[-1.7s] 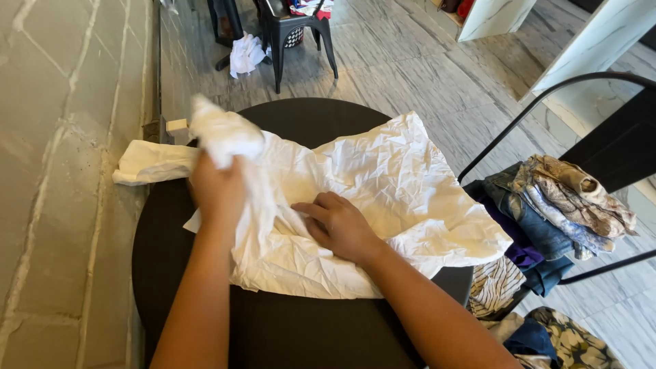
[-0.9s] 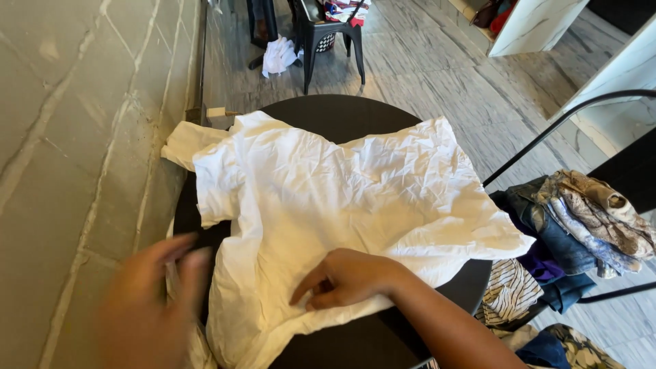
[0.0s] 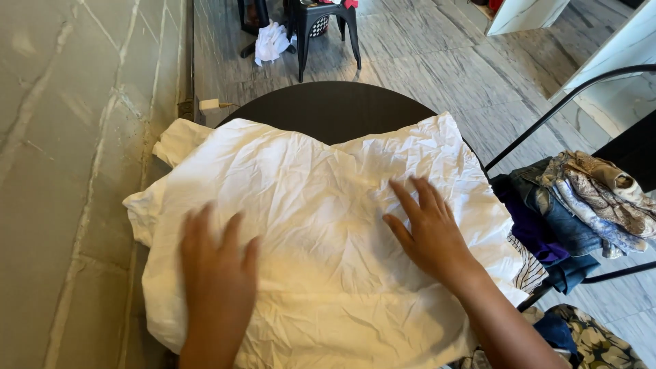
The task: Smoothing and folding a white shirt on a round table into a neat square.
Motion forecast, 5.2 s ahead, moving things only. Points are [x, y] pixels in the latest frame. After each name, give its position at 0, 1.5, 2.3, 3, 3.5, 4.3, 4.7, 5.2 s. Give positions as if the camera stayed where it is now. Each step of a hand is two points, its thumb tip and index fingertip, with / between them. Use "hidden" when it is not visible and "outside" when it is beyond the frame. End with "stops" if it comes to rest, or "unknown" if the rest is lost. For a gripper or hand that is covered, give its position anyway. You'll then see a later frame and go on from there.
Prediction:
white long-sleeved shirt: [323, 251] [326, 233] [323, 198] [328, 225] [325, 217] [319, 220] [328, 223] [327, 213]
left hand: [255, 238]/[238, 214] [232, 147]/[232, 164] [243, 125]/[205, 98] [255, 172]/[202, 150] [256, 171]/[247, 163] [235, 158]/[214, 143] [286, 171]/[252, 155] [285, 163]/[252, 146]
right hand: [390, 218]/[390, 187] [383, 186]/[381, 180] [406, 99]/[408, 96] [360, 141]/[363, 124] [243, 123]/[249, 111] [349, 149]/[348, 130] [389, 140]/[394, 133] [427, 118]/[434, 120]

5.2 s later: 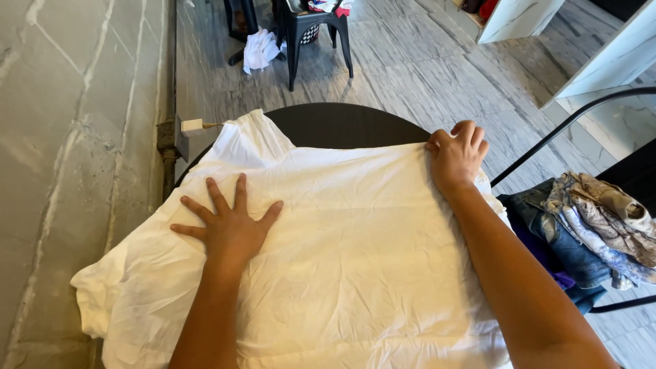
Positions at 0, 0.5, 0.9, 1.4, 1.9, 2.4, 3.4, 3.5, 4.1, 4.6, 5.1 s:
white long-sleeved shirt: [323, 251] [321, 269] [323, 270] [323, 267] [333, 275] [327, 271] [336, 262] [330, 263] [323, 266] [322, 241] [312, 250]
left hand: [276, 201]/[238, 179] [245, 214]/[233, 191] [257, 222]/[238, 201] [254, 222]/[234, 202] [192, 226]/[189, 208] [244, 228]/[210, 209] [207, 215]/[190, 205] [213, 212]/[195, 200] [251, 205]/[226, 191] [316, 188]/[293, 166] [314, 189]/[291, 169]
right hand: [429, 143]/[437, 144] [309, 184]/[308, 162] [318, 205]/[316, 179] [410, 174]/[428, 155] [210, 244]/[196, 211] [297, 193]/[299, 167] [196, 185]/[187, 164] [206, 199]/[197, 175] [338, 230]/[331, 199] [354, 161]/[354, 138] [424, 170]/[432, 150]

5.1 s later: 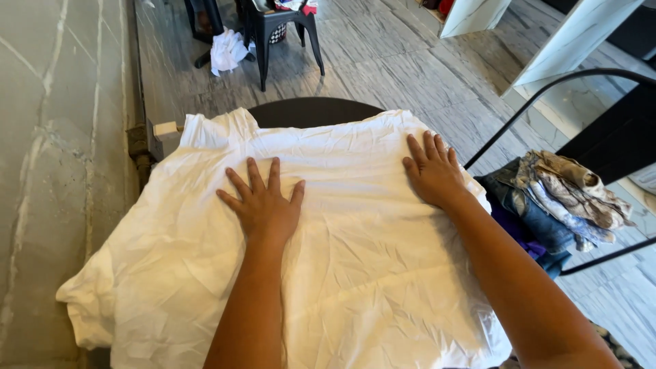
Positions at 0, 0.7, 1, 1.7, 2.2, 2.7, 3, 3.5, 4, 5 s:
white long-sleeved shirt: [302, 244] [304, 240] [304, 238] [305, 253] [315, 255] [320, 254] [313, 250] [316, 250] [323, 246] [322, 268]
left hand: [300, 183]/[274, 165] [297, 190]/[271, 170] [297, 192]/[270, 172] [271, 188]/[262, 171] [277, 308]/[231, 273] [253, 301]/[235, 268] [247, 311]/[230, 277] [245, 313]/[230, 280] [336, 344]/[305, 299] [285, 331]/[221, 308]
right hand: [403, 157]/[408, 138] [331, 158]/[332, 135] [386, 128]/[399, 115] [350, 292]/[336, 245] [424, 218]/[416, 185] [270, 322]/[260, 280] [328, 289]/[322, 246] [464, 210]/[482, 186] [327, 351]/[325, 300] [331, 339]/[316, 293]

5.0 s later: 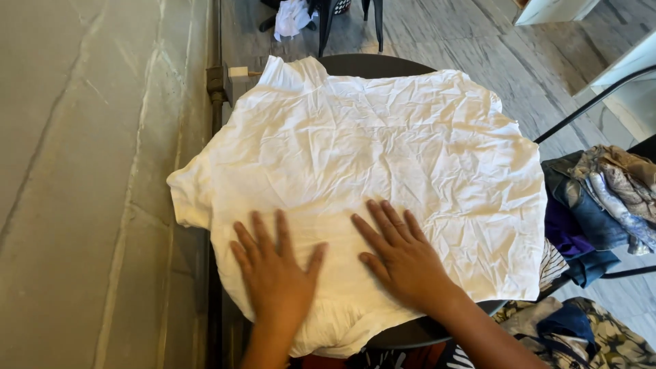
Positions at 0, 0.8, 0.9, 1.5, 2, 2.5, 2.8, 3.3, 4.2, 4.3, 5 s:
white long-sleeved shirt: [364, 195] [388, 171] [387, 172] [387, 173] [390, 172] [391, 166] [386, 168] [375, 177] [370, 184] [370, 184] [377, 181]
left hand: [323, 242]/[274, 211] [339, 200]/[300, 169] [319, 204]/[287, 172] [269, 199]/[242, 174] [272, 186]/[254, 169] [365, 211]/[337, 175] [363, 212]/[338, 174] [312, 228]/[296, 187] [366, 179]/[353, 150] [375, 138]/[361, 112] [363, 143]/[343, 118]
right hand: [362, 255]/[355, 214] [471, 181]/[471, 152] [473, 181]/[472, 152] [320, 294]/[324, 282] [330, 311]/[333, 302] [394, 228]/[390, 190] [491, 177]/[496, 153] [452, 213]/[467, 182] [423, 207]/[420, 176] [411, 185]/[408, 156] [329, 68]/[340, 60]

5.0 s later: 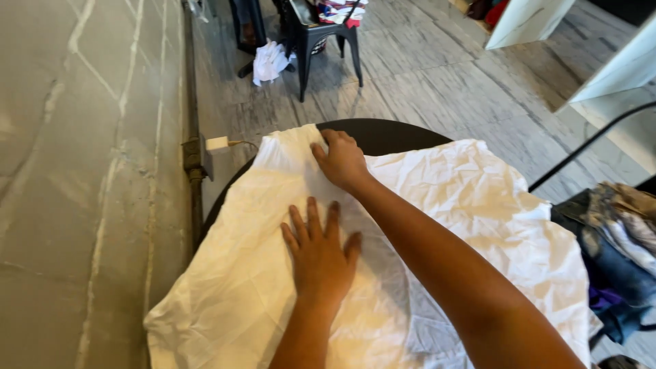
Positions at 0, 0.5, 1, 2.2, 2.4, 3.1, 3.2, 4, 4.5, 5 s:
white long-sleeved shirt: [379, 266] [376, 259] [373, 277] [390, 304] [389, 322] [381, 324] [381, 323] [372, 304] [366, 303] [354, 301]
left hand: [360, 236]/[334, 206] [331, 220]/[310, 194] [285, 207]/[267, 189] [269, 224]/[280, 212] [277, 255]/[291, 242] [352, 289]/[358, 266] [343, 283]/[356, 265] [416, 254]/[394, 217] [413, 251]/[389, 215] [414, 257]/[386, 216]
right hand: [312, 146]/[323, 134] [294, 132]/[289, 106] [386, 179]/[358, 160] [489, 217]/[477, 201] [493, 228]/[483, 213] [491, 241]/[488, 236] [497, 239]/[491, 242] [494, 225]/[490, 219] [496, 185]/[497, 185] [548, 183]/[551, 175]

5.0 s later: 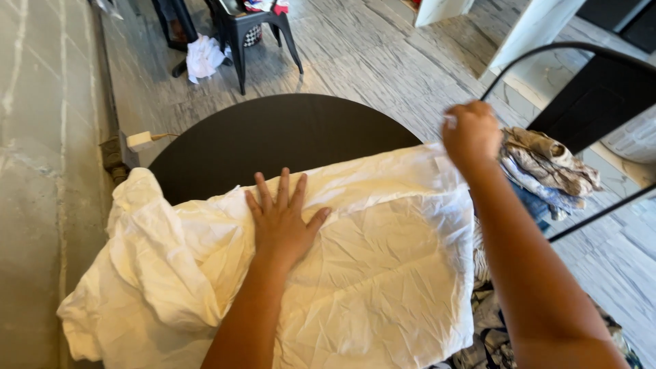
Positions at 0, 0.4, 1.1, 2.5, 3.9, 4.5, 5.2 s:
white long-sleeved shirt: [292, 266] [308, 255] [289, 262] [294, 264] [281, 278] [295, 273] [291, 266]
left hand: [328, 211]/[302, 181] [313, 210]/[284, 182] [290, 209]/[273, 182] [261, 199]/[247, 183] [330, 219]/[329, 209] [261, 203]/[274, 200] [264, 210]/[240, 180]
right hand: [443, 130]/[445, 123] [348, 178]/[346, 157] [326, 162]/[321, 131] [287, 209]/[282, 181] [269, 135]/[264, 102] [367, 145]/[356, 140] [408, 145]/[449, 144]

